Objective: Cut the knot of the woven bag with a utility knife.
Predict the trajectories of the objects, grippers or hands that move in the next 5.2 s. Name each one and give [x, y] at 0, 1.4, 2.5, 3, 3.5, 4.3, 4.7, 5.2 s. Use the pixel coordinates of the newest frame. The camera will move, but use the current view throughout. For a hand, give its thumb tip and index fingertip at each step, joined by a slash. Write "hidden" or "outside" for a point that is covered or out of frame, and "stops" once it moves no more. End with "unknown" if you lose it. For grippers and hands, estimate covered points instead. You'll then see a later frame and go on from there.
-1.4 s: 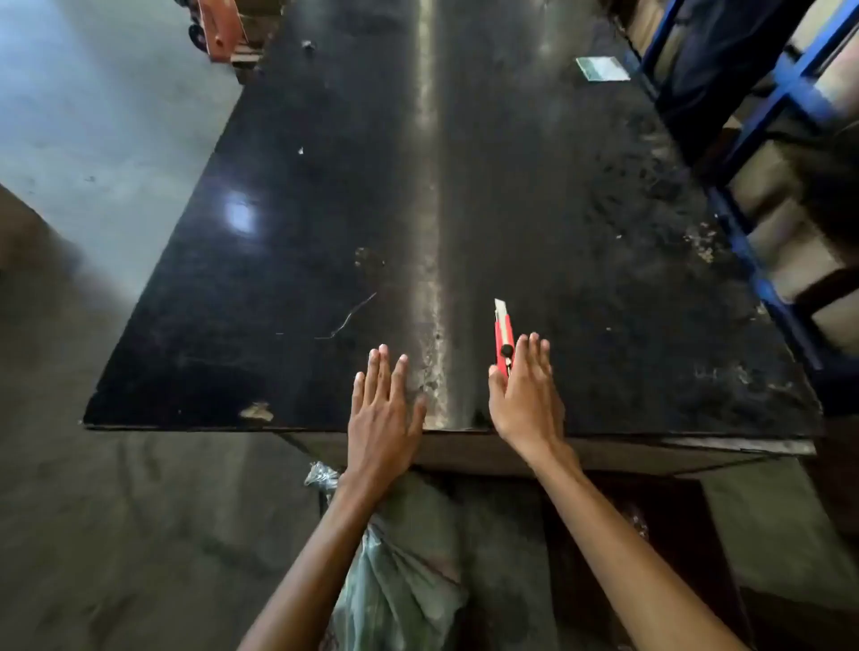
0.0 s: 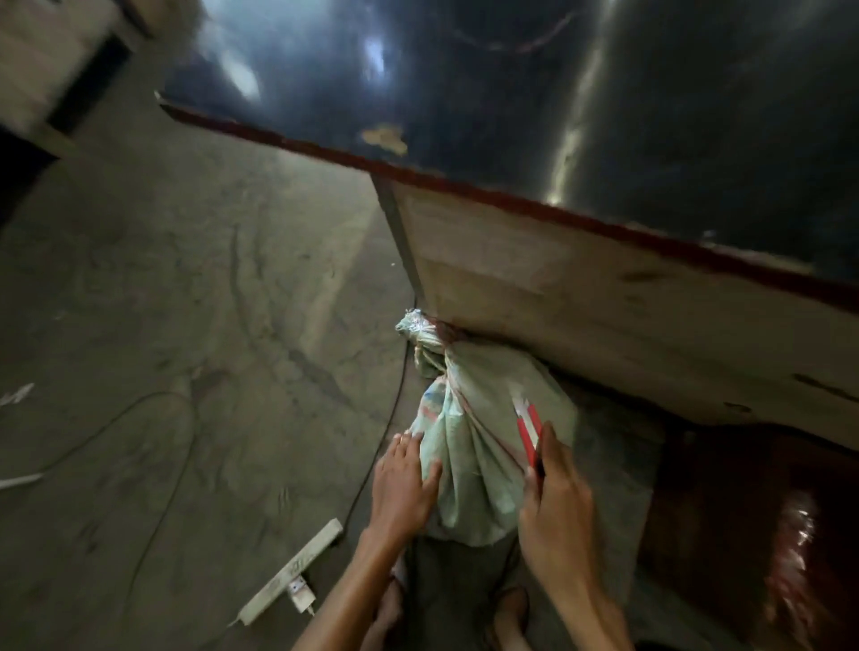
red utility knife: [529, 430] [575, 446] [537, 473] [528, 487] [529, 486] [538, 486] [538, 480] [534, 477]
green striped woven bag: [476, 443] [519, 438] [494, 458] [490, 468] [491, 473] [490, 465] [495, 472] [501, 461]
red plastic tie string: hidden [545, 397] [505, 420] [501, 429] [503, 435] [510, 432] [512, 439] [518, 428]
left hand: [438, 454]/[420, 427] [536, 399]/[525, 373] [505, 412]/[506, 392] [501, 421]/[494, 394] [504, 420]/[497, 402] [505, 415]/[513, 408] [505, 413]/[519, 436] [500, 406]/[509, 423]
right hand: [529, 471]/[546, 421] [557, 450]/[566, 445] [546, 488]/[547, 464] [537, 500]/[536, 475] [537, 498]/[538, 476] [535, 492]/[545, 475] [539, 487]/[549, 469] [527, 483]/[538, 467]

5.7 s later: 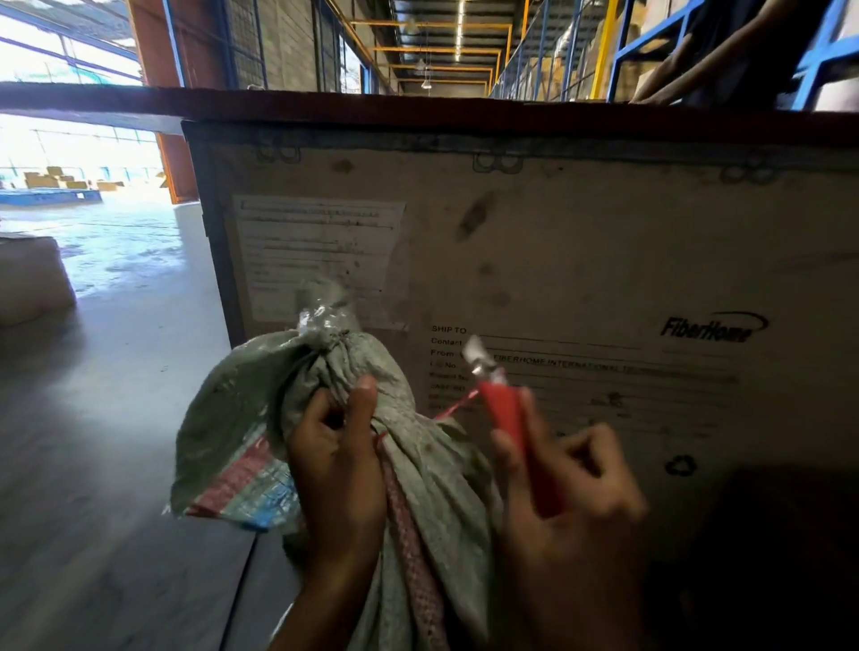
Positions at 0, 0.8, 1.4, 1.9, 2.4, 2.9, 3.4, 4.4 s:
red utility knife: [507, 413] [649, 414] [533, 447] [576, 431] [552, 440] [475, 432] [489, 430] [561, 421]
green striped woven bag: [416, 517] [508, 560] [406, 546] [428, 550] [433, 558] [419, 544] [429, 549] [458, 560]
red plastic tie string: [450, 409] hidden hidden hidden hidden hidden [508, 531] hidden
left hand: [366, 374]/[382, 380] [453, 391]/[527, 451] [376, 378]/[426, 399] [429, 447]/[422, 433] [360, 380]/[419, 410] [371, 388]/[407, 406] [361, 389]/[405, 408] [422, 424]/[438, 415]
right hand: [495, 437]/[524, 376] [547, 433]/[598, 420] [454, 481]/[492, 454] [513, 457]/[538, 453] [485, 486]/[519, 460] [490, 452]/[484, 454] [520, 444]/[502, 439] [514, 472]/[550, 430]

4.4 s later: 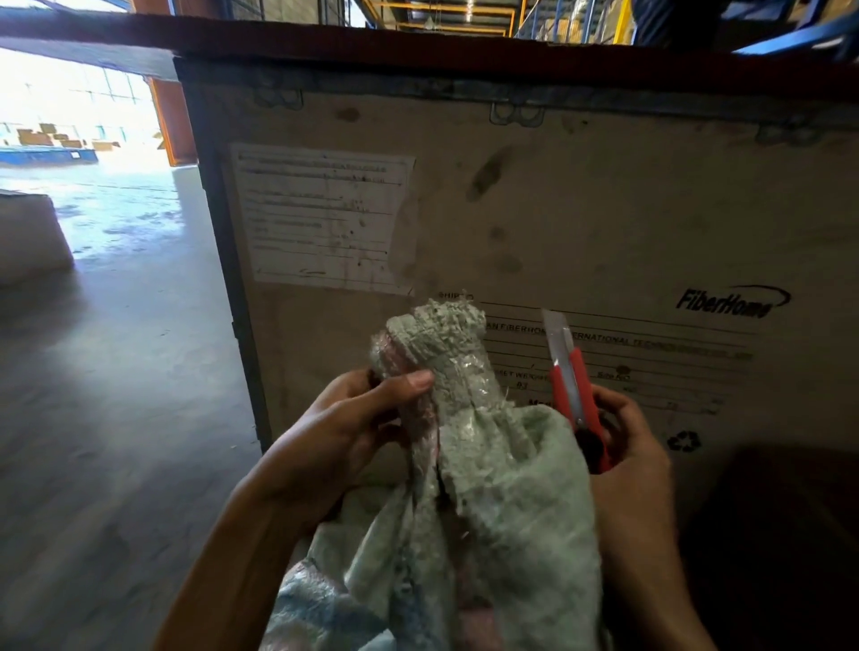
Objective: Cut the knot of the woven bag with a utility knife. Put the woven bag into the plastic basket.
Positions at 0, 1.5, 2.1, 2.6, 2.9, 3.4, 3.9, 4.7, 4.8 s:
red utility knife: [574, 389] [393, 432] [385, 424] [381, 433] [385, 486] [562, 414] [652, 399] [621, 426] [610, 436]
green striped woven bag: [463, 523] [399, 510] [395, 511] [393, 512] [374, 530] [485, 538] [485, 570] [481, 639] [460, 648]
red plastic tie string: hidden [374, 611] [374, 619] [373, 615] [334, 617] outside hidden hidden hidden
left hand: [430, 387]/[445, 379] [363, 329]/[370, 334] [349, 319]/[373, 355] [345, 319]/[355, 338] [297, 316]/[329, 344] [433, 359]/[486, 370] [451, 446]/[465, 412] [516, 540]/[505, 501] [498, 536]/[480, 483]
right hand: [522, 439]/[563, 398] [469, 453]/[453, 392] [460, 449]/[451, 385] [436, 471]/[441, 402] [445, 519]/[436, 457] [507, 454]/[549, 397] [627, 439]/[639, 383] [611, 474]/[621, 415] [590, 473]/[606, 423]

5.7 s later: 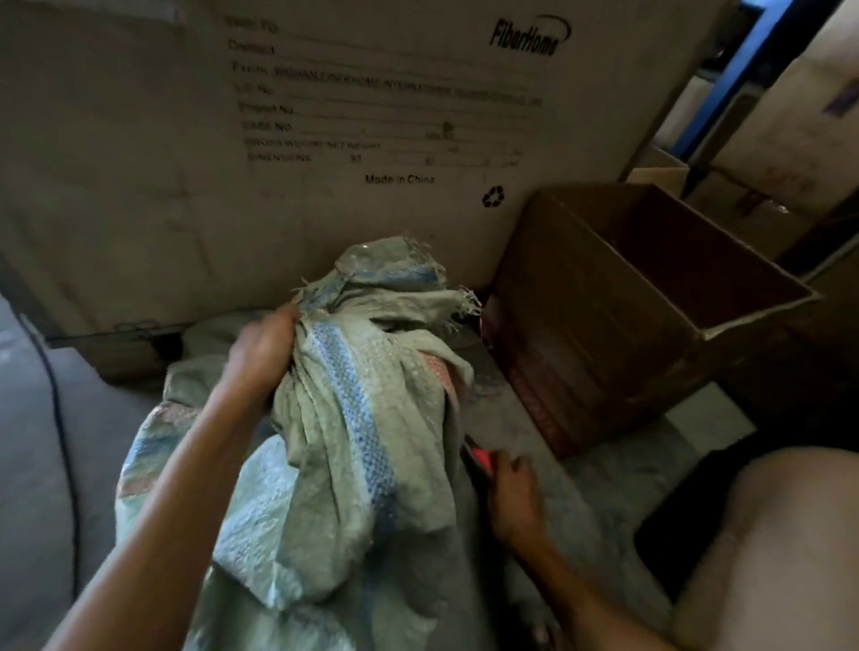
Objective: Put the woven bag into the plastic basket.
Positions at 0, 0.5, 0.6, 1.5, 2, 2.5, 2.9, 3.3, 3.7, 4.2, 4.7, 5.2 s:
red utility knife: [482, 462] [496, 505] stops
green striped woven bag: [342, 470] [364, 444] [368, 408] [384, 284] [329, 320] [387, 304] [379, 288] [381, 276] [400, 285] [397, 349] [411, 354] [397, 358]
left hand: [296, 307]/[306, 324] [334, 314]/[351, 325] [340, 299]/[365, 309] [317, 106]/[304, 108] [103, 84]/[217, 125] [210, 109]/[292, 97] [274, 164]/[334, 181] [210, 173]/[274, 188] [247, 180]/[230, 182] [223, 226]/[220, 258] [345, 220]/[271, 223] [283, 278]/[277, 289]
right hand: [488, 475]/[494, 461] [466, 372]/[457, 377] [479, 292]/[459, 302] [332, 43]/[354, 8] [454, 162]/[449, 161] [399, 153]/[378, 151] [429, 161]/[410, 167] [535, 135]/[458, 162] [459, 199]/[424, 209] [497, 221]/[512, 192] [485, 205]/[459, 218] [460, 282]/[470, 262]

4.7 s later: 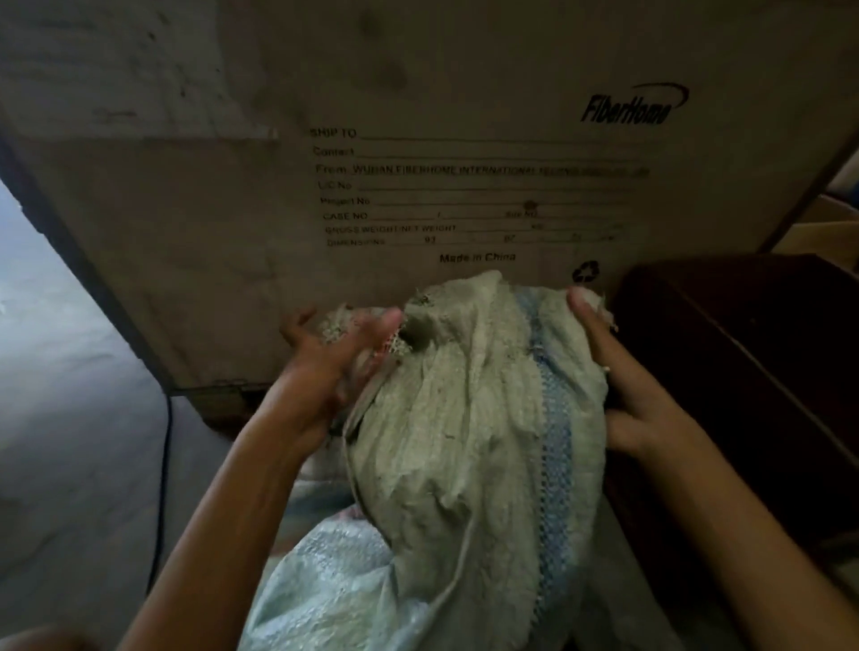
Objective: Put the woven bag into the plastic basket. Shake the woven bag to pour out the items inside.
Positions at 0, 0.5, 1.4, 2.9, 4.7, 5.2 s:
green striped woven bag: [456, 477] [444, 472] hidden hidden hidden outside
left hand: [397, 322]/[336, 311] [344, 362]/[339, 371] unknown
right hand: [561, 306]/[526, 321] [527, 389]/[545, 357] unknown

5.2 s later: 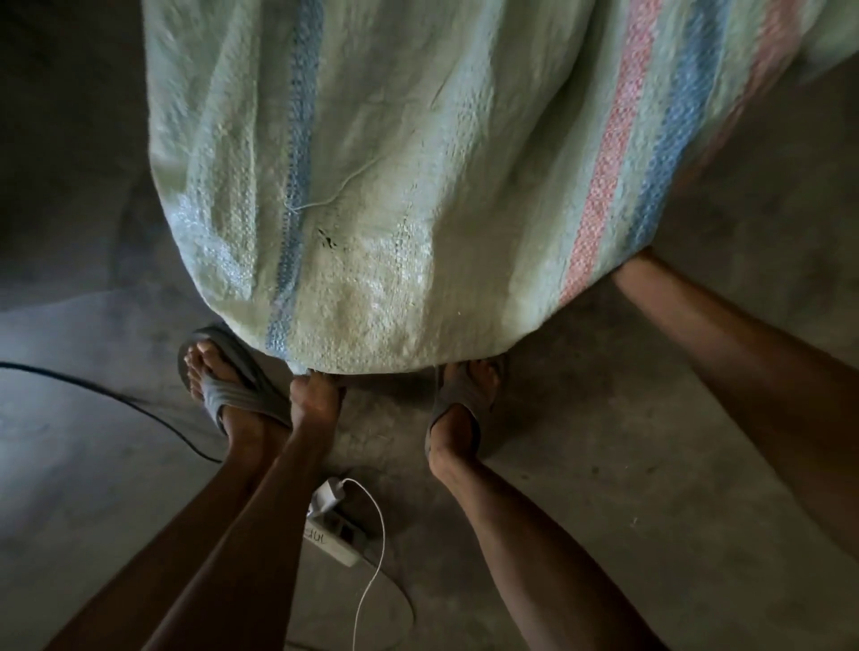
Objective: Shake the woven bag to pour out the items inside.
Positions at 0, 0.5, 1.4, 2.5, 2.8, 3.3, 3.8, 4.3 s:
green striped woven bag: [416, 181] [671, 35] [594, 168] hidden hidden hidden hidden hidden
left hand: [328, 371]/[333, 378] [114, 308]/[144, 380] [484, 202]/[416, 257] unknown

